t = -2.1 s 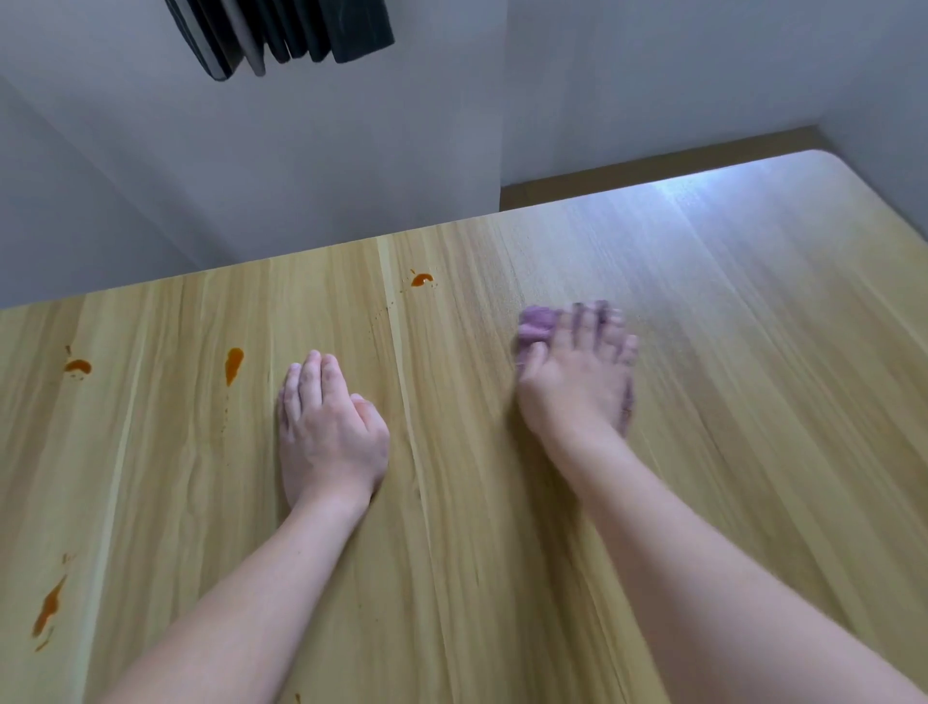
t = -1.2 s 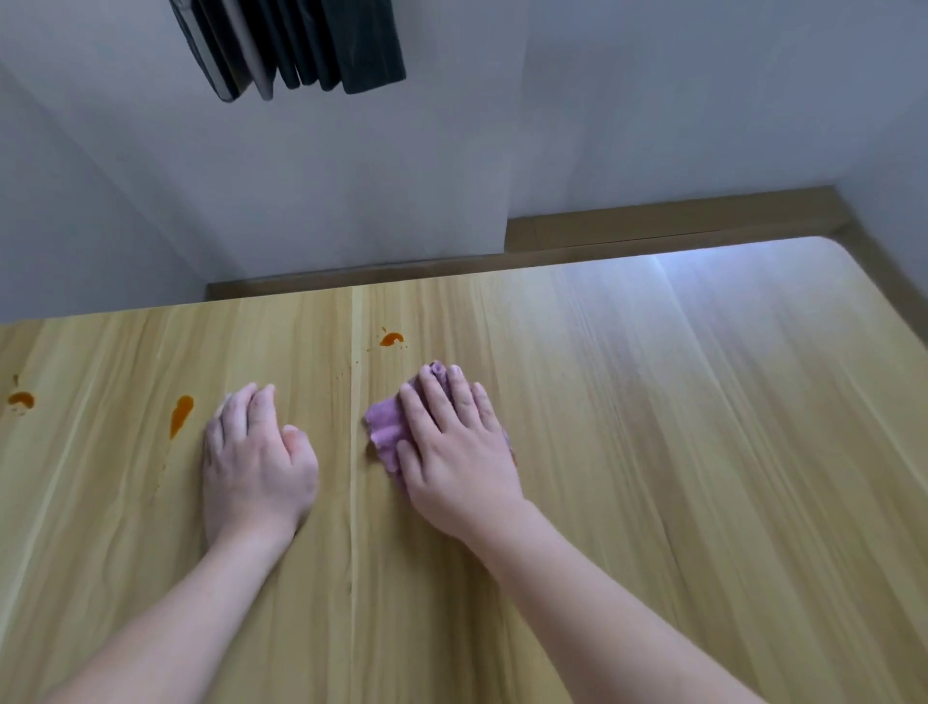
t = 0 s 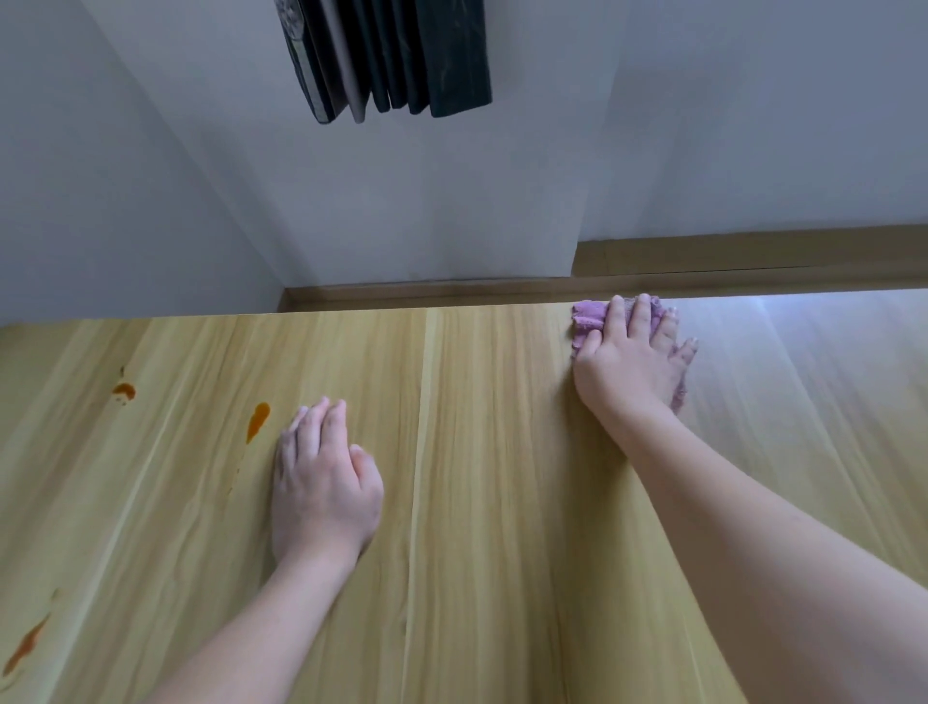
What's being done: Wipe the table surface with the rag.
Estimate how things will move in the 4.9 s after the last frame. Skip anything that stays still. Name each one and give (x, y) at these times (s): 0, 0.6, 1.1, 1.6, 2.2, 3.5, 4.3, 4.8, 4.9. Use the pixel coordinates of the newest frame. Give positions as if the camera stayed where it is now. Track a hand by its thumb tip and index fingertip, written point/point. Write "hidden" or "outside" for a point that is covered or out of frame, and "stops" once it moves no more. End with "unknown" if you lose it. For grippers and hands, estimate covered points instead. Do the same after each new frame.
purple rag: (624, 341) (583, 349) (415, 361) (471, 397) (442, 567) outside outside outside outside
left hand: (349, 449)/(336, 408) (350, 450)/(339, 407) (261, 456)/(270, 408) (203, 523)/(193, 474) (200, 528)/(192, 478) outside outside outside outside
right hand: (599, 335)/(619, 300) (569, 350)/(559, 316) (386, 368)/(400, 329) (458, 403)/(453, 359) (438, 583)/(410, 523) outside outside outside outside

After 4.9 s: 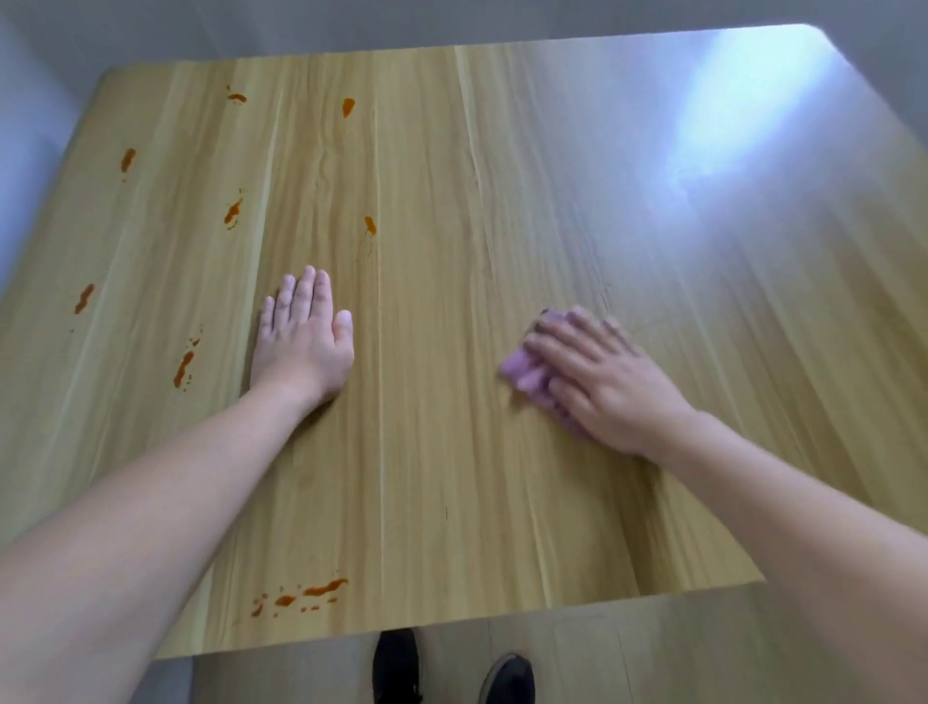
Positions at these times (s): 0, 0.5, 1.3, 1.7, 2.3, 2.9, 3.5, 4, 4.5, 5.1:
purple rag: (558, 372) (476, 534) (326, 579) (199, 616) (260, 526) (322, 470) (174, 481) outside outside outside
left hand: (338, 312)/(314, 271) (334, 376)/(313, 329) (234, 427)/(263, 388) (158, 478)/(227, 419) (51, 470)/(130, 422) outside outside outside outside outside
right hand: (553, 380)/(533, 335) (476, 559)/(443, 499) (307, 600)/(320, 525) (165, 622)/(213, 540) (238, 506)/(281, 440) (300, 458)/(342, 405) (150, 468)/(170, 406) outside outside outside

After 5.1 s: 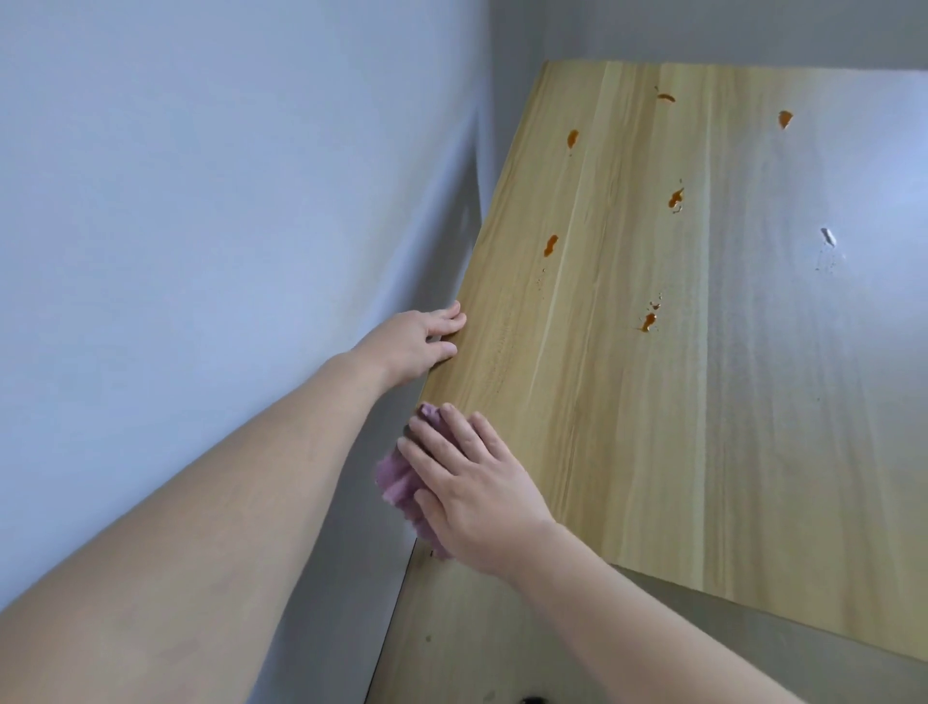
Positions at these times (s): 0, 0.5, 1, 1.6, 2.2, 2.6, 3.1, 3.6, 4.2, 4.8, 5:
purple rag: (432, 476) (466, 431) (455, 430) (504, 368) (580, 367) (804, 343) (764, 334) (717, 300) (705, 280) (535, 265) (578, 247)
left hand: (452, 350)/(467, 318) (446, 343)/(466, 317) (402, 310)/(464, 291) (429, 293)/(466, 294) (455, 319)/(456, 285) (515, 322)/(466, 296) (517, 317)/(464, 297) (531, 317)/(473, 308) (536, 313)/(481, 303) (451, 307)/(444, 321) (457, 293)/(460, 304)
right hand: (423, 492)/(413, 443) (455, 428)/(454, 381) (444, 428)/(431, 386) (497, 367)/(488, 333) (571, 361)/(565, 327) (793, 325)/(838, 300) (752, 318)/(768, 285) (698, 272)/(733, 244) (683, 257)/(703, 229) (523, 253)/(525, 229) (554, 230)/(566, 205)

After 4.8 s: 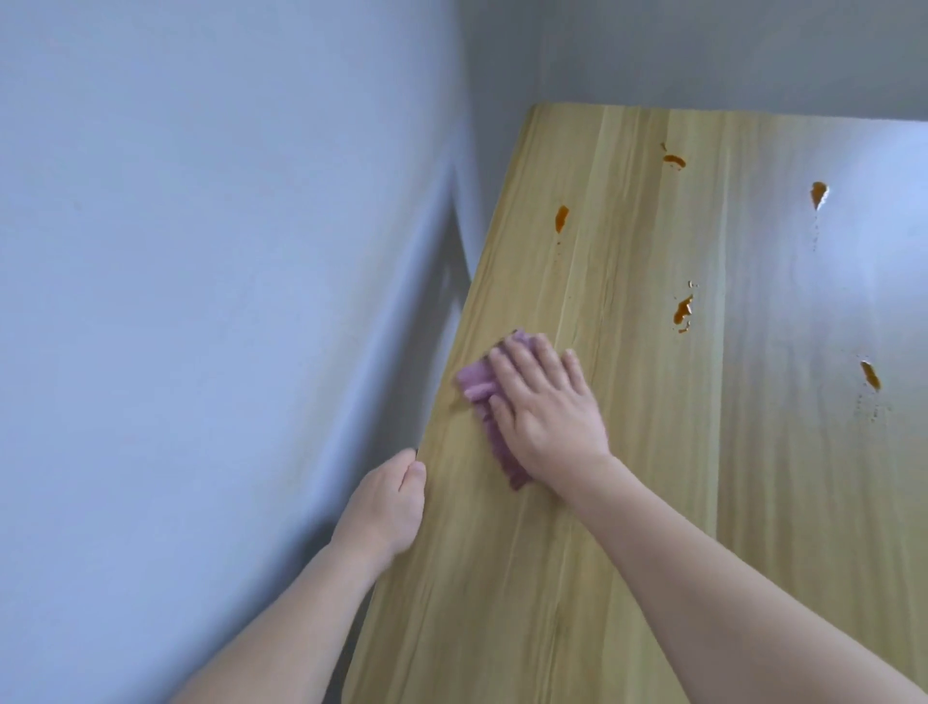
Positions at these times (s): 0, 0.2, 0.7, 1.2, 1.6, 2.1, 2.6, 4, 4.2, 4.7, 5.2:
purple rag: (513, 404) (564, 380) (530, 424) (493, 433) (466, 501) (531, 567) (450, 442) (716, 378) (910, 371) (724, 360) (862, 294)
left hand: (415, 459)/(404, 486) (421, 440)/(424, 458) (447, 329)/(487, 297) (440, 326)/(489, 296) (437, 329)/(490, 299) (442, 328)/(490, 297) (434, 320)/(488, 297) (619, 338)/(561, 314) (617, 338)/(560, 314) (615, 341)/(558, 317) (619, 342)/(558, 326)
right hand: (498, 395)/(501, 352) (535, 364)/(550, 321) (519, 420)/(514, 375) (480, 432)/(464, 398) (444, 532)/(421, 490) (511, 597)/(493, 533) (429, 450)/(420, 410) (702, 380)/(704, 340) (894, 363)/(908, 318) (704, 360)/(706, 326) (837, 282)/(885, 260)

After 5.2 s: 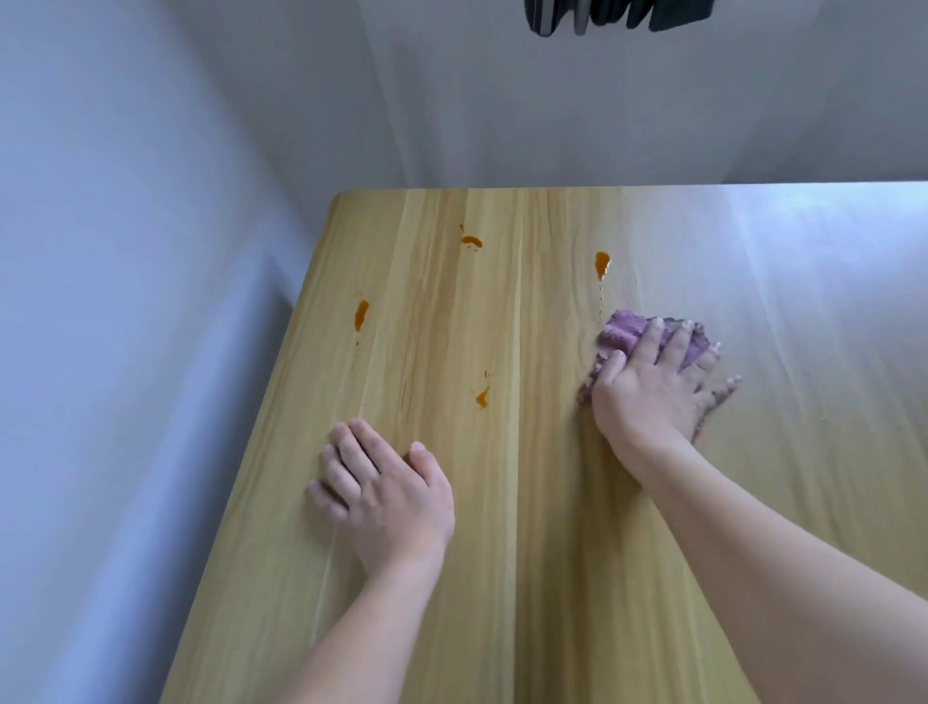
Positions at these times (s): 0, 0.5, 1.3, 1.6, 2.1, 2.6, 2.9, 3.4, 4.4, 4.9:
purple rag: (645, 363) (442, 372) (380, 341) (347, 326) (689, 325) (551, 381) (728, 304) (646, 300) (650, 216) (645, 230)
left hand: (412, 453)/(358, 437) (285, 423)/(243, 400) (262, 423)/(246, 394) (273, 413)/(263, 400) (435, 360)/(401, 324) (446, 368)/(411, 333) (442, 369)/(407, 334) (443, 367)/(407, 333) (426, 308)/(392, 296) (432, 301)/(393, 294)
right hand: (619, 355)/(660, 326) (425, 375)/(432, 333) (355, 339)/(369, 295) (331, 322)/(336, 284) (669, 317)/(695, 287) (546, 379)/(543, 341) (716, 297)/(747, 268) (639, 290)/(644, 254) (635, 207)/(658, 182) (633, 221)/(630, 196)

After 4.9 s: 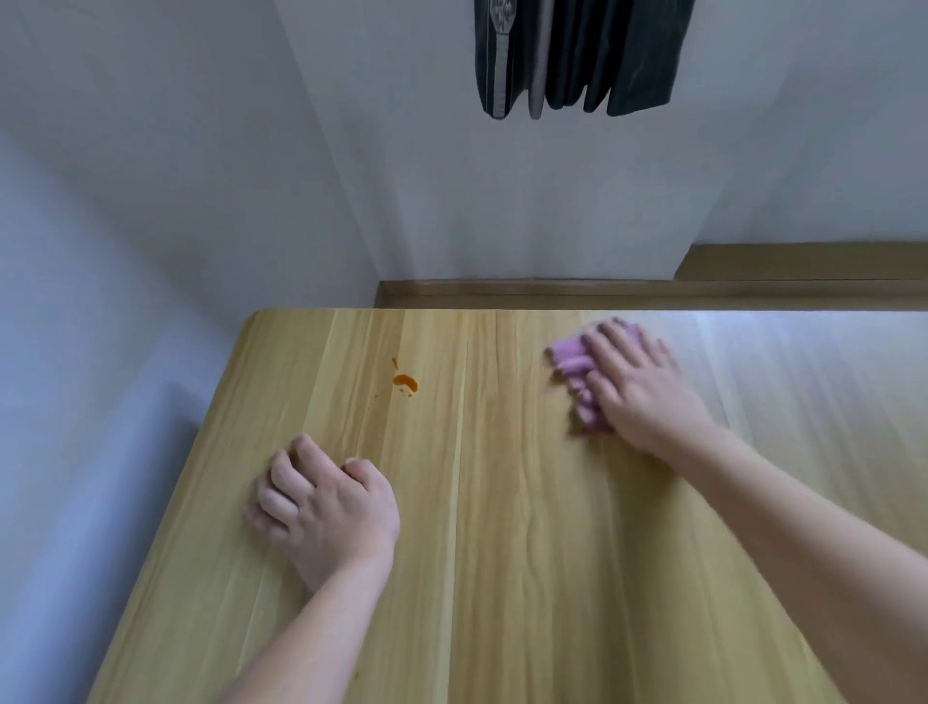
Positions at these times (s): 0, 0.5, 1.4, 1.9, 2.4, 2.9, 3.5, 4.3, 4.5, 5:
purple rag: (606, 373) (413, 444) (396, 371) (224, 457) (251, 424) (522, 367) (455, 546) outside (266, 530) outside
left hand: (350, 472)/(306, 453) (265, 499)/(230, 468) (188, 520)/(160, 467) (166, 531)/(143, 491) (163, 538)/(152, 499) (160, 541)/(151, 504) outside/(78, 692) outside outside outside
right hand: (592, 367)/(588, 327) (404, 455)/(392, 404) (377, 368)/(384, 329) (216, 471)/(208, 431) (238, 434)/(229, 385) (508, 369)/(517, 331) (440, 556)/(434, 487) outside/(179, 638) (239, 540)/(257, 478) outside

